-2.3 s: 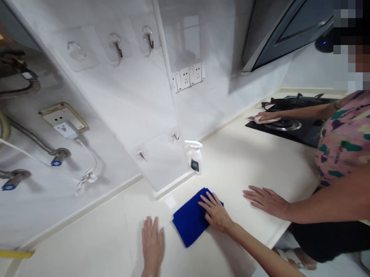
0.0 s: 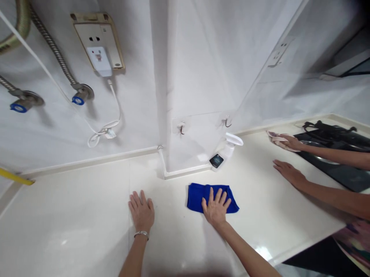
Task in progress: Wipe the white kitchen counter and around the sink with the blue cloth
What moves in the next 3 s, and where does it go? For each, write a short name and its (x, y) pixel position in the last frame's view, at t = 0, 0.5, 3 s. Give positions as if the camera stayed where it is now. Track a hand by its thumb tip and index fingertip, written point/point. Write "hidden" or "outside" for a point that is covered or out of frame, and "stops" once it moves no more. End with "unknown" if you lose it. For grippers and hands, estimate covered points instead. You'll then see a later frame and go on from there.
blue cloth: (211, 199) (167, 202) (153, 178)
left hand: (148, 200)/(141, 191) (148, 200)/(140, 192) (157, 175)/(158, 164)
right hand: (204, 199)/(212, 189) (161, 212)/(161, 192) (238, 186)/(240, 169)

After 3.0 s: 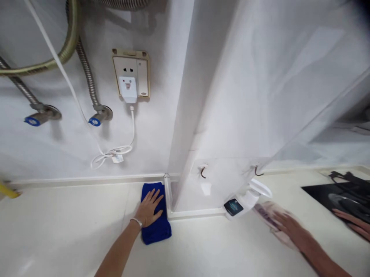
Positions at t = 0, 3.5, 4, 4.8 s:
left hand: (160, 209)/(163, 195) (160, 208)/(159, 196) (162, 200)/(162, 189) (163, 202)/(162, 191)

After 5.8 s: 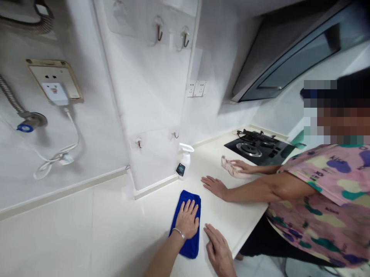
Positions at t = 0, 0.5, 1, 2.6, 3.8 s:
blue cloth: (186, 224) (180, 206) (151, 221) (122, 218) (125, 210)
left hand: (200, 219)/(199, 205) (187, 199)/(186, 189) (156, 209)/(155, 198) (128, 207)/(125, 197) (130, 201)/(127, 191)
right hand: (212, 243)/(205, 228) (212, 243)/(206, 229) (211, 242)/(206, 230) (204, 204)/(203, 185) (212, 243)/(207, 229)

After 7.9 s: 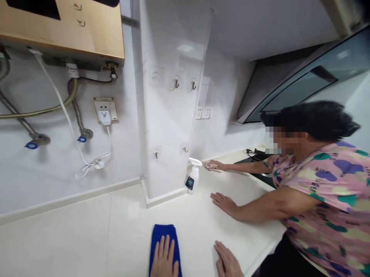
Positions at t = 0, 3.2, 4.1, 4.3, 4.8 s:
blue cloth: (165, 255) (124, 210) outside outside (207, 263)
left hand: (171, 261)/(174, 241) (134, 203)/(134, 195) (134, 275)/(122, 261) (170, 275)/(158, 257) (220, 255)/(209, 237)
right hand: (220, 260)/(215, 247) (222, 265)/(217, 249) (225, 264)/(218, 248) (224, 265)/(217, 248) (243, 266)/(233, 251)

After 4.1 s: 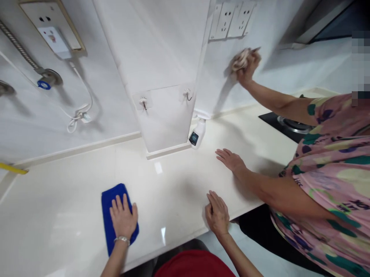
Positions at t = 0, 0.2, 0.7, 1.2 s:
blue cloth: (119, 218) (148, 218) (193, 204) (193, 208)
left hand: (133, 204)/(123, 195) (161, 207)/(153, 195) (207, 200)/(201, 186) (117, 234)/(111, 226)
right hand: (210, 205)/(207, 194) (210, 205)/(206, 194) (226, 210)/(220, 199) (184, 205)/(183, 191)

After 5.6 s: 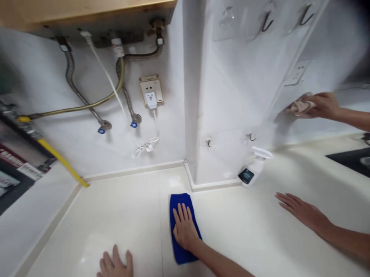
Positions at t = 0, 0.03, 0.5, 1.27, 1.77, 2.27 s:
blue cloth: (185, 228) (181, 232) (192, 258) (179, 223) (169, 188) (167, 220)
left hand: (125, 251)/(114, 247) (125, 252)/(114, 247) (124, 256)/(113, 251) (127, 258)/(116, 252) stops
right hand: (173, 227)/(173, 209) (170, 232)/(170, 212) outside/(183, 272) (178, 225)/(164, 217) (164, 188)/(161, 180) (159, 222)/(158, 208)

